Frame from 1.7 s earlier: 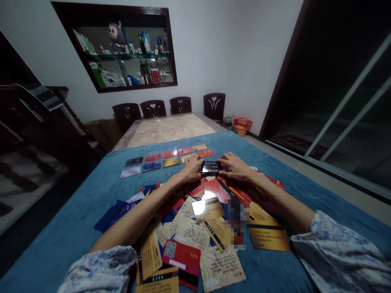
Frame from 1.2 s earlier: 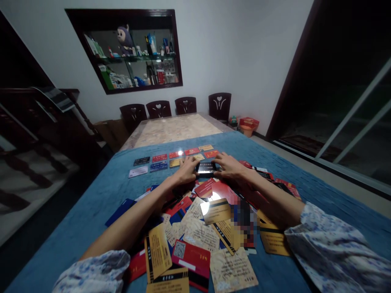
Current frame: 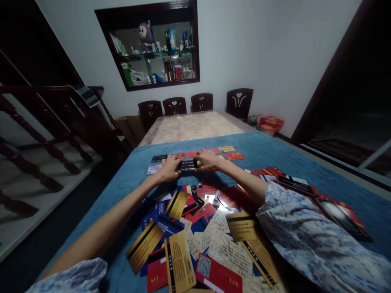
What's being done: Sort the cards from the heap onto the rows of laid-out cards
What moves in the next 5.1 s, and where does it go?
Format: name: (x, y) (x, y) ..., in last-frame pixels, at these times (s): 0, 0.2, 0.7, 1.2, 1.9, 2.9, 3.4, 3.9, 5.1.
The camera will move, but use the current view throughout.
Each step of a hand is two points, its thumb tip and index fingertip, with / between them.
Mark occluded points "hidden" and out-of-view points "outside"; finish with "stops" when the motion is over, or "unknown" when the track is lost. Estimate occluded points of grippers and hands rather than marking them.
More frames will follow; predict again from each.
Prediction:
black card with white text: (188, 166) (182, 166) (170, 162) (162, 158) stops
left hand: (178, 172)/(184, 164) (173, 172)/(179, 164) (163, 168)/(168, 161) (154, 164)/(160, 160) (153, 164)/(157, 161) (151, 164)/(158, 154) (164, 156)/(169, 151) (188, 157)/(191, 159) (245, 172)/(252, 172)
right hand: (197, 171)/(195, 163) (192, 170)/(191, 164) (178, 167)/(178, 161) (169, 163)/(170, 158) (166, 162)/(167, 158) (168, 160)/(167, 154) (189, 152)/(189, 153) (213, 153)/(211, 154) (281, 168)/(276, 168)

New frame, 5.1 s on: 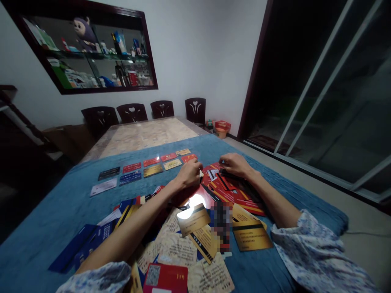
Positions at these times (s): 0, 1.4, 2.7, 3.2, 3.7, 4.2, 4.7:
left hand: (197, 173)/(202, 172) (206, 178)/(209, 175) (200, 172)/(206, 171) (198, 170)/(204, 164) (200, 172)/(203, 166) stops
right hand: (222, 164)/(219, 165) (219, 171)/(216, 172) (217, 171)/(210, 166) (217, 170)/(210, 162) (217, 171)/(210, 160) (215, 173)/(211, 161) (214, 173)/(211, 163)

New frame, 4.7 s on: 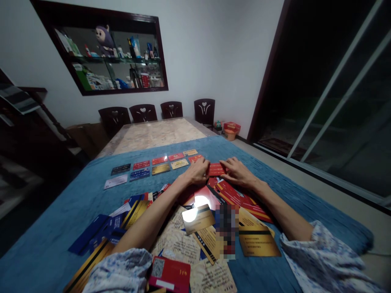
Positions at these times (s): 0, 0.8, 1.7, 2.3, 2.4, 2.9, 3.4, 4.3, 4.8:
red card with light text: (216, 169) (204, 168) (175, 165) (160, 163) stops
left hand: (208, 175)/(210, 168) (195, 174)/(197, 171) (167, 173)/(168, 171) (155, 170)/(156, 168) (154, 169)/(155, 168) (153, 167)/(154, 166) (153, 168)/(154, 168) (152, 167)/(155, 167) (153, 163)/(158, 162)
right hand: (221, 175)/(218, 164) (210, 174)/(209, 167) (183, 171)/(184, 167) (170, 167)/(170, 163) (169, 166)/(168, 163) (167, 163)/(166, 161) (167, 164)/(166, 162) (169, 162)/(166, 162) (174, 156)/(170, 153)

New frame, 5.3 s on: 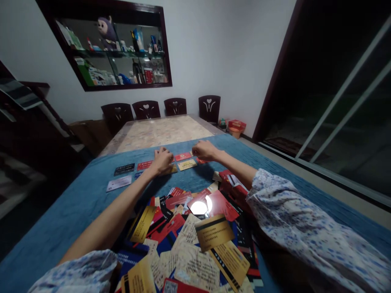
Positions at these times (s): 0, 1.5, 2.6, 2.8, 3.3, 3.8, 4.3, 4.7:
black card with white text: hidden (255, 173) (251, 176) (252, 177) (251, 177) (245, 174) (245, 171) (245, 171)
left hand: (170, 164)/(172, 163) (237, 178)/(239, 177) (241, 181)/(244, 181) (240, 181)/(244, 181) (242, 181)/(245, 176) (233, 175)/(241, 172) (232, 172)/(240, 167) (231, 174)/(238, 165)
right hand: (197, 154)/(194, 156) (250, 175)/(252, 171) (248, 181)/(243, 175) (251, 183)/(243, 175) (254, 178)/(244, 176) (251, 171)/(244, 170) (254, 173)/(245, 166) (254, 174)/(245, 165)

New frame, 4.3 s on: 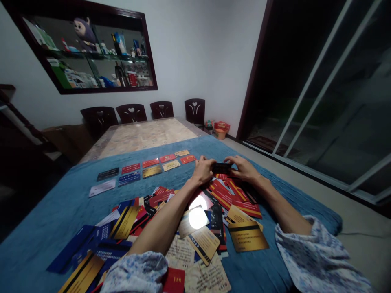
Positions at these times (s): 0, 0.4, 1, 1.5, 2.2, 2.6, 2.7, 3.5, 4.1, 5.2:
black card with white text: (221, 168) (221, 167) (219, 166) (218, 165) (203, 170) (197, 174) (195, 175) (164, 181) (144, 182) (111, 177)
left hand: (211, 170)/(218, 165) (210, 171)/(216, 163) (209, 170)/(214, 161) (213, 168)/(212, 160) (197, 177)/(198, 165) (192, 181)/(193, 171) (190, 181)/(191, 171) (161, 188)/(166, 177) (143, 190)/(149, 177) (110, 185)/(118, 175)
right hand: (230, 169)/(223, 163) (230, 170)/(222, 163) (227, 172)/(220, 161) (225, 168)/(218, 158) (213, 174)/(207, 164) (207, 176)/(201, 168) (205, 177)/(199, 168) (181, 183)/(176, 174) (163, 183)/(160, 176) (130, 179)/(130, 173)

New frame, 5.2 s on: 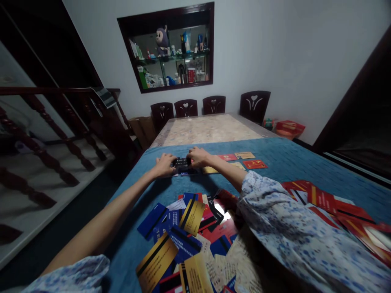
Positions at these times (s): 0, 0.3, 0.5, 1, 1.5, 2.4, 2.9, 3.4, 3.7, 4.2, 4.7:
black card with white text: (181, 164) (176, 161) (173, 160) (171, 161) (172, 161) (175, 159) stops
left hand: (173, 169)/(178, 161) (168, 166)/(173, 159) (166, 166)/(170, 160) (165, 166)/(170, 163) (164, 166)/(170, 161) (175, 159)/(179, 155) (203, 165)/(206, 166) (228, 174)/(232, 177) (248, 180)/(252, 182) (284, 187)/(289, 187) (309, 195)/(313, 199)
right hand: (190, 167)/(189, 162) (184, 165)/(183, 160) (181, 165)/(180, 160) (178, 165)/(178, 161) (180, 164)/(178, 161) (197, 157)/(195, 157) (216, 164)/(215, 165) (241, 175)/(239, 176) (263, 181)/(259, 182) (306, 185)/(301, 184) (332, 191)/(315, 184)

